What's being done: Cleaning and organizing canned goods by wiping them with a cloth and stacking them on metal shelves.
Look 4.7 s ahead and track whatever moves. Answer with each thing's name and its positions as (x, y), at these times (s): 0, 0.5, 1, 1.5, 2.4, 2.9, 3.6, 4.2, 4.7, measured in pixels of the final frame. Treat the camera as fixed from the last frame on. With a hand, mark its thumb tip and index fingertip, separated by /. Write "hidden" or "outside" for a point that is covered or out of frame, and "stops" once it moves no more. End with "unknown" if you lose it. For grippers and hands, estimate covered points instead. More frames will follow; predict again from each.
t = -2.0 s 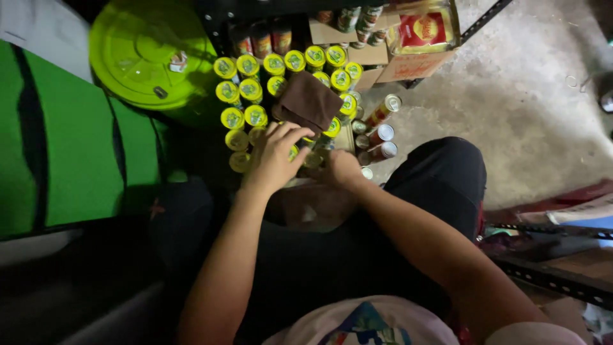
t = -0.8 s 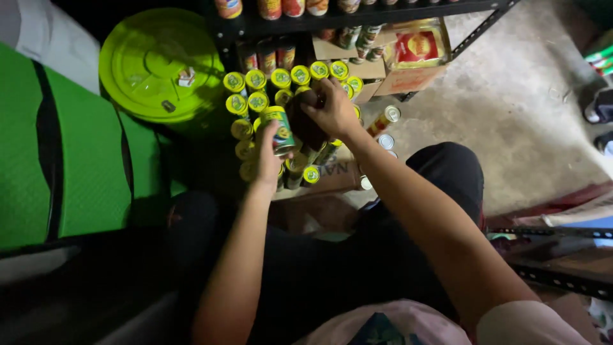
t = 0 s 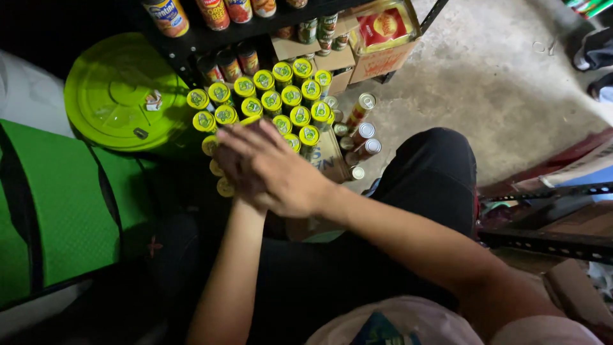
green can with yellow lid: (249, 146) (247, 156) (258, 144) (283, 146) (291, 146) (278, 145) (273, 161) (274, 154) (252, 139)
brown cloth: (245, 168) (248, 162) (261, 142) (284, 131) (292, 131) (277, 131) (261, 162) (265, 156) (296, 164)
left hand: (242, 150)/(241, 120) (242, 139)/(261, 119) (240, 130)/(274, 116) (267, 137)/(288, 124) (263, 135)/(289, 126) (243, 129)/(284, 117) (257, 144)/(281, 129) (257, 139)/(280, 128) (227, 133)/(250, 125)
right hand: (254, 191)/(236, 159) (262, 181)/(226, 145) (273, 160)/(243, 129) (284, 148)/(266, 121) (300, 140)/(281, 114) (285, 142)/(267, 107) (284, 171)/(259, 151) (286, 169)/(257, 145) (308, 151)/(306, 132)

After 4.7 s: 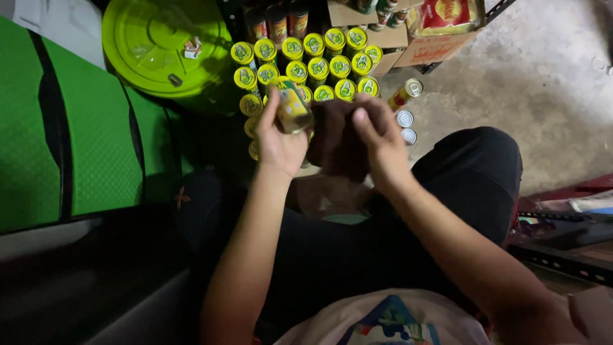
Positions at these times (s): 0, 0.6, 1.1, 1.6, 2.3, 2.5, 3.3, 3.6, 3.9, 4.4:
green can with yellow lid: (290, 105) (310, 105) (320, 108) (319, 112) (327, 114) (319, 112) (320, 107) (326, 111) (322, 112) (299, 96)
brown cloth: (339, 137) (336, 135) (341, 132) (361, 118) (372, 108) (341, 144) (350, 125) (358, 111) (348, 118) (361, 110)
left hand: (266, 94)/(291, 90) (298, 105)/(324, 100) (303, 106)/(326, 109) (308, 107)/(327, 107) (333, 129)/(332, 92) (328, 126)/(326, 89) (320, 125)/(326, 85) (318, 127)/(329, 87) (322, 124)/(332, 90) (317, 108)/(298, 75)
right hand: (347, 127)/(349, 107) (328, 127)/(341, 112) (336, 122)/(348, 113) (341, 114)/(360, 107) (355, 106)/(371, 92) (335, 141)/(338, 128) (332, 126)/(346, 111) (358, 110)/(357, 93) (332, 128)/(341, 110) (363, 81)/(364, 80)

